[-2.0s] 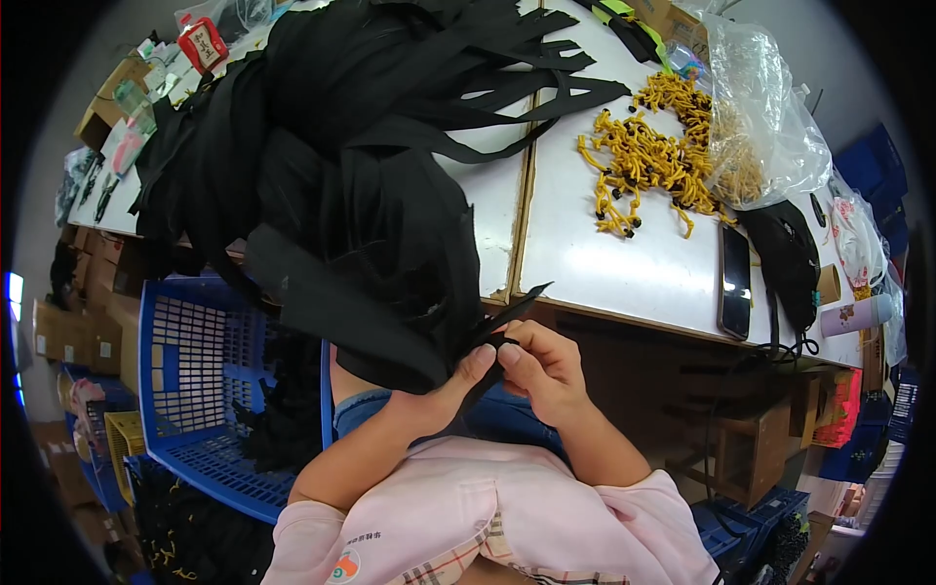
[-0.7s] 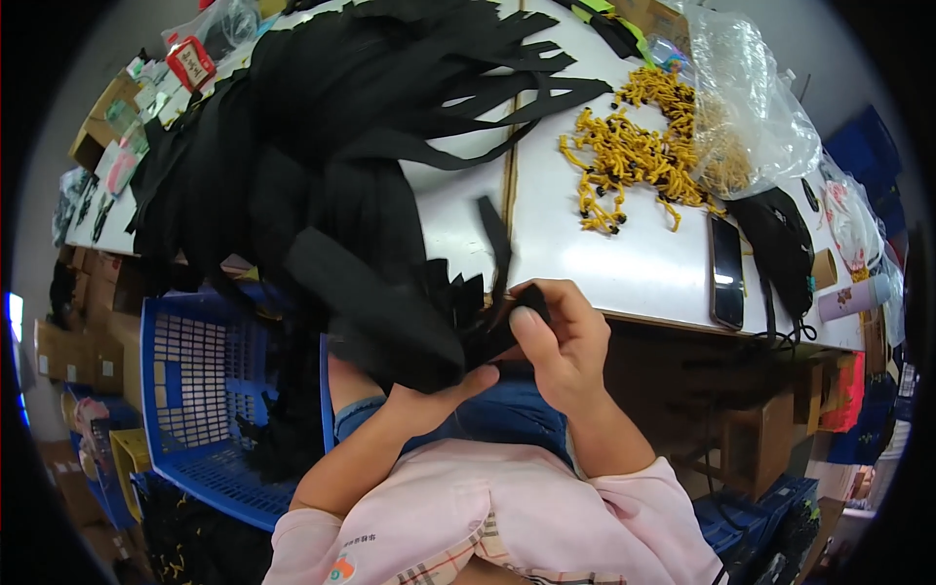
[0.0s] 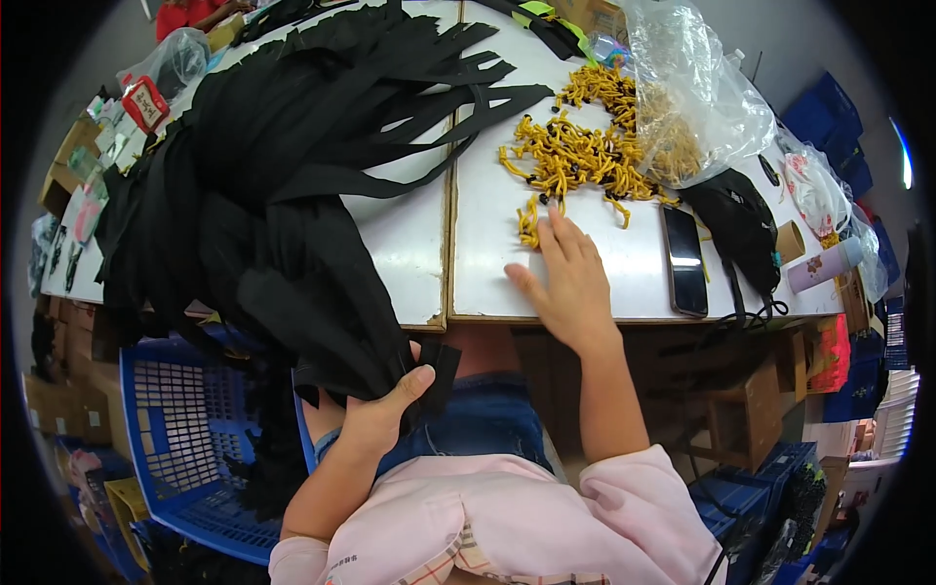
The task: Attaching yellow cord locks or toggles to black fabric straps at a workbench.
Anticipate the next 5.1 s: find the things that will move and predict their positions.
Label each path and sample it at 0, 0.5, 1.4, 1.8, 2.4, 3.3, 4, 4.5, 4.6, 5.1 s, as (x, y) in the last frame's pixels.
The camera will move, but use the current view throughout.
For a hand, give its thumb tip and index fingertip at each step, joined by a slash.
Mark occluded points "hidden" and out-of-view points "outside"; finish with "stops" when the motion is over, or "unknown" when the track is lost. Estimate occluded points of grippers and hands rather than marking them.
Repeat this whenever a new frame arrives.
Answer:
bundle of black fabric straps: (278, 212) (284, 221) (269, 229) (262, 240) (264, 243) (267, 245) (265, 237) (274, 226) stops
yellow cord toggle: hidden (527, 259) (479, 275) (425, 334) (430, 343) (436, 356) (424, 426) hidden hidden hidden
left hand: (430, 371)/(410, 341) (442, 381)/(443, 370) (438, 368)/(434, 356) (440, 382)/(438, 361) (432, 383)/(426, 357) (441, 387)/(430, 370) (433, 380)/(428, 362) (429, 380)/(424, 371) (427, 379)/(414, 371) (433, 365)/(433, 353)
right hand: (518, 270)/(548, 222) (450, 377)/(451, 385) (507, 298)/(513, 286) (451, 373)/(450, 367) (450, 380)/(457, 380) (449, 381)/(449, 392) (428, 383)/(431, 341) (439, 379)/(446, 387) (443, 376)/(446, 391) (559, 256)/(563, 247)

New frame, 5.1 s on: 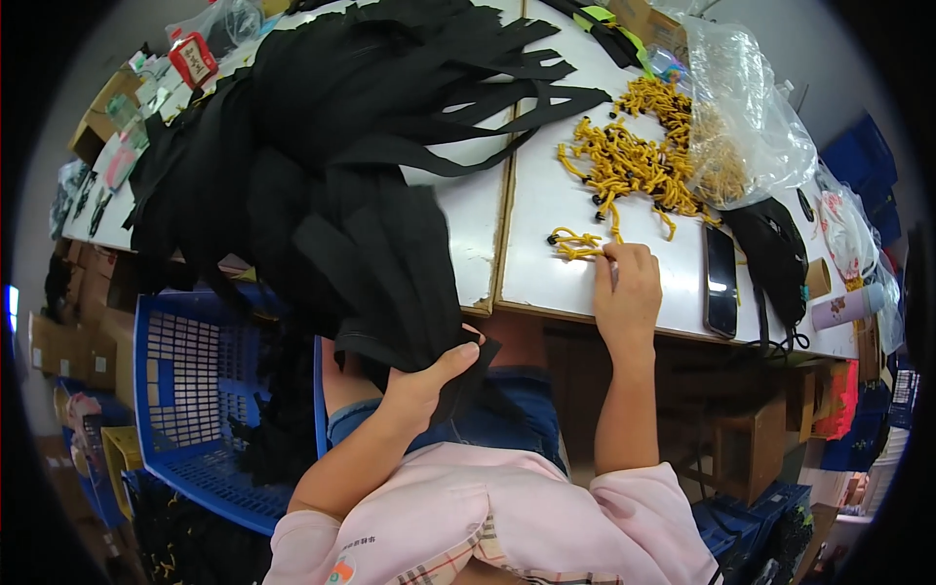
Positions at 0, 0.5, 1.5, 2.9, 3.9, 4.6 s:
yellow cord toggle: (573, 238) (573, 238) (573, 238) (573, 238) (573, 238) (498, 314)
left hand: (475, 349)/(474, 337) (482, 368)/(484, 347) (473, 361)/(467, 334) (461, 370)/(456, 345) (455, 343)/(460, 331) (478, 351)/(483, 339)
right hand: (605, 259)/(610, 251) (490, 359)/(499, 348) (478, 362)/(487, 370) (490, 344)/(486, 340) (497, 314)/(495, 296) (481, 340)/(479, 328)

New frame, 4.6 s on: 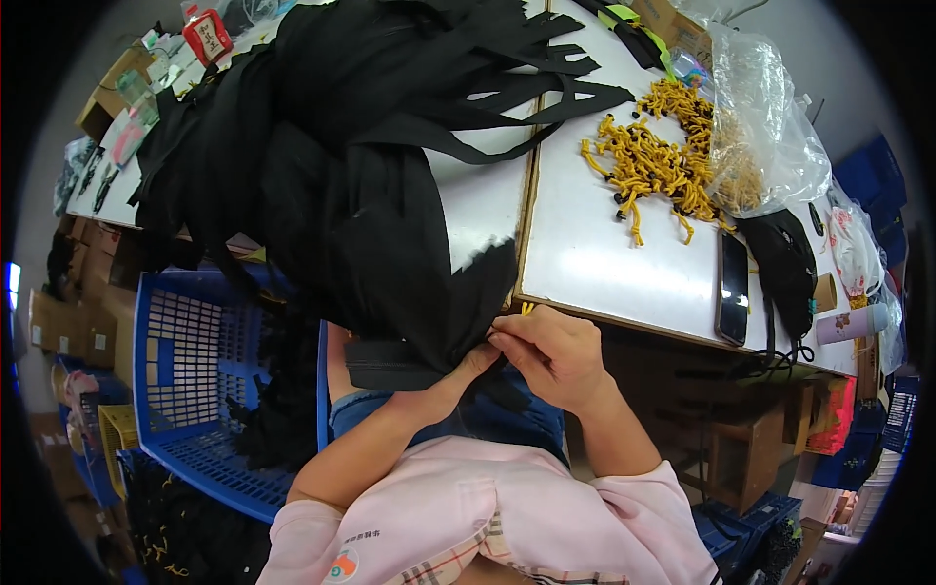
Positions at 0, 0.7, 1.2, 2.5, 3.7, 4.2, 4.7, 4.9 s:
yellow cord toggle: (526, 309) (488, 315) hidden hidden hidden hidden hidden hidden
yellow cord toggle: hidden hidden hidden hidden (611, 260) (548, 264) (503, 312) (514, 323)
left hand: (498, 345)/(503, 332) (472, 344)/(478, 319) (478, 352)/(484, 328) (471, 360)/(482, 358) (500, 394)/(499, 363) (498, 343)/(493, 336) (490, 346)/(491, 324) (488, 349)/(487, 325)
right hand: (502, 333)/(501, 321) (506, 345)/(504, 343) (493, 357)/(492, 357) (514, 340)/(511, 302) (528, 350)/(526, 357) (563, 301)/(572, 284) (508, 358)/(512, 339) (504, 356)/(508, 347)

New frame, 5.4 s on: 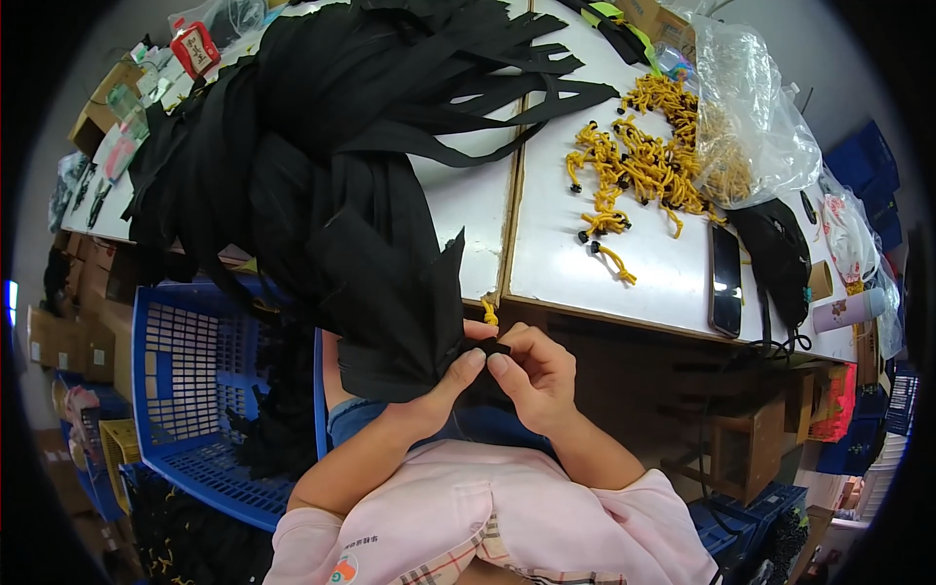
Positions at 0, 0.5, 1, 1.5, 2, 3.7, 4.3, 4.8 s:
yellow cord toggle: (614, 263) (614, 263) (614, 263) (614, 263) (614, 263) (465, 317) (485, 327) hidden
left hand: (486, 355)/(486, 333) (474, 342)/(470, 341) (458, 340)/(485, 324) (489, 364)/(487, 338) (474, 337)/(471, 331) (479, 357)/(483, 340) (468, 353)/(476, 333) (477, 356)/(481, 331)
right hand: (497, 359)/(499, 357) (481, 357)/(487, 349) (489, 366)/(496, 357) (495, 364)/(497, 362) (559, 270)/(578, 266) (498, 349)/(492, 329) (505, 356)/(503, 354) (488, 364)/(489, 362)

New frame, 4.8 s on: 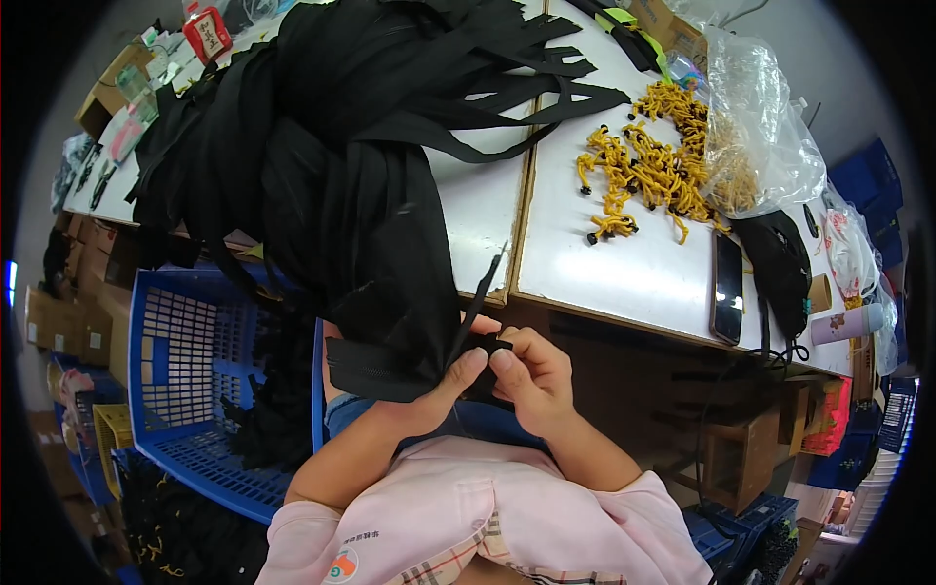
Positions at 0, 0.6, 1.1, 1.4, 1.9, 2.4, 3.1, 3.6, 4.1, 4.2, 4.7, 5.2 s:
bundle of black fabric straps: (336, 184) (332, 181) (334, 181) (343, 167) (356, 162) (349, 163) (345, 167) (341, 178) (332, 183) stops
yellow cord toggle: hidden hidden hidden hidden hidden (625, 222) (635, 213) (495, 312) (492, 328) (479, 304) (483, 309) (487, 315)
left hand: (485, 352)/(489, 327) (460, 325)/(461, 326) (449, 322)/(505, 356) (484, 351)/(476, 338) (501, 375)/(498, 356) (499, 344)/(495, 339) (497, 343)/(491, 334) (500, 345)/(495, 334) (492, 350)/(490, 337) (478, 337)/(480, 318) (483, 352)/(487, 328) (491, 358)/(495, 336)
right hand: (495, 360)/(495, 358) (464, 411)/(473, 401) (530, 357)/(522, 346) (520, 339)/(513, 324) (504, 350)/(499, 363) (632, 239)/(637, 220) (657, 214)/(659, 209) (519, 336)/(527, 323) (505, 347)/(502, 335) (501, 351)/(509, 335) (511, 353)/(520, 356) (498, 363)/(501, 366)

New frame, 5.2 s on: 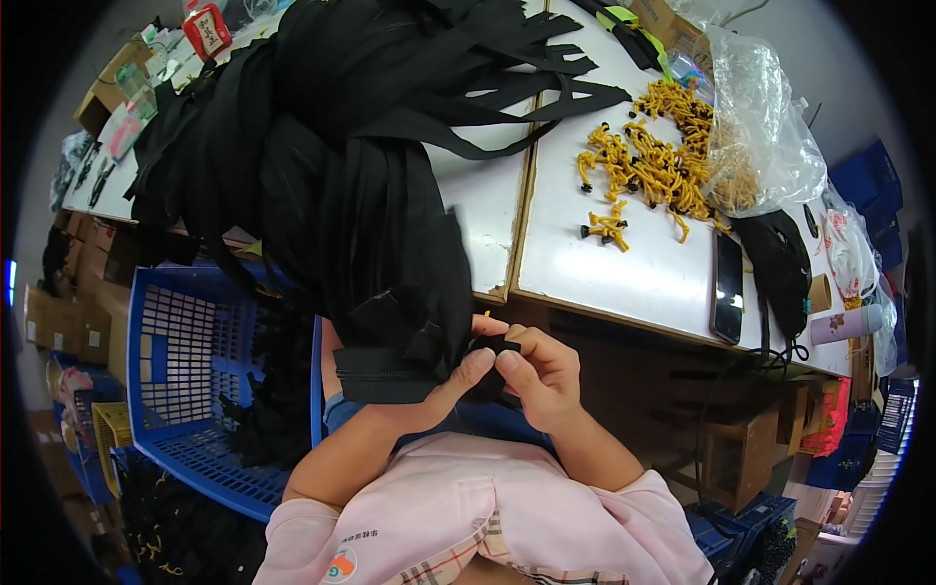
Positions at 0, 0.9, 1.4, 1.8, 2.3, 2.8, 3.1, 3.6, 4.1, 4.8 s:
yellow cord toggle: (607, 222) (607, 222) (607, 222) (607, 222) (575, 227) (490, 318) hidden hidden hidden (509, 314)
left hand: (491, 357)/(495, 334) (479, 345)/(486, 340) (488, 348)/(483, 338) (485, 337)/(482, 338) (491, 335)/(488, 325) (501, 349)/(497, 338) (488, 345)/(487, 330) (480, 349)/(486, 326) (493, 359)/(489, 334) (495, 377)/(493, 360)
right hand: (498, 361)/(501, 364) (489, 368)/(493, 328) (502, 351)/(499, 352) (578, 274)/(578, 263) (585, 267)/(592, 257) (513, 350)/(518, 334) (505, 344)/(502, 331) (509, 350)/(510, 349) (498, 359)/(499, 365) (504, 372)/(510, 350)

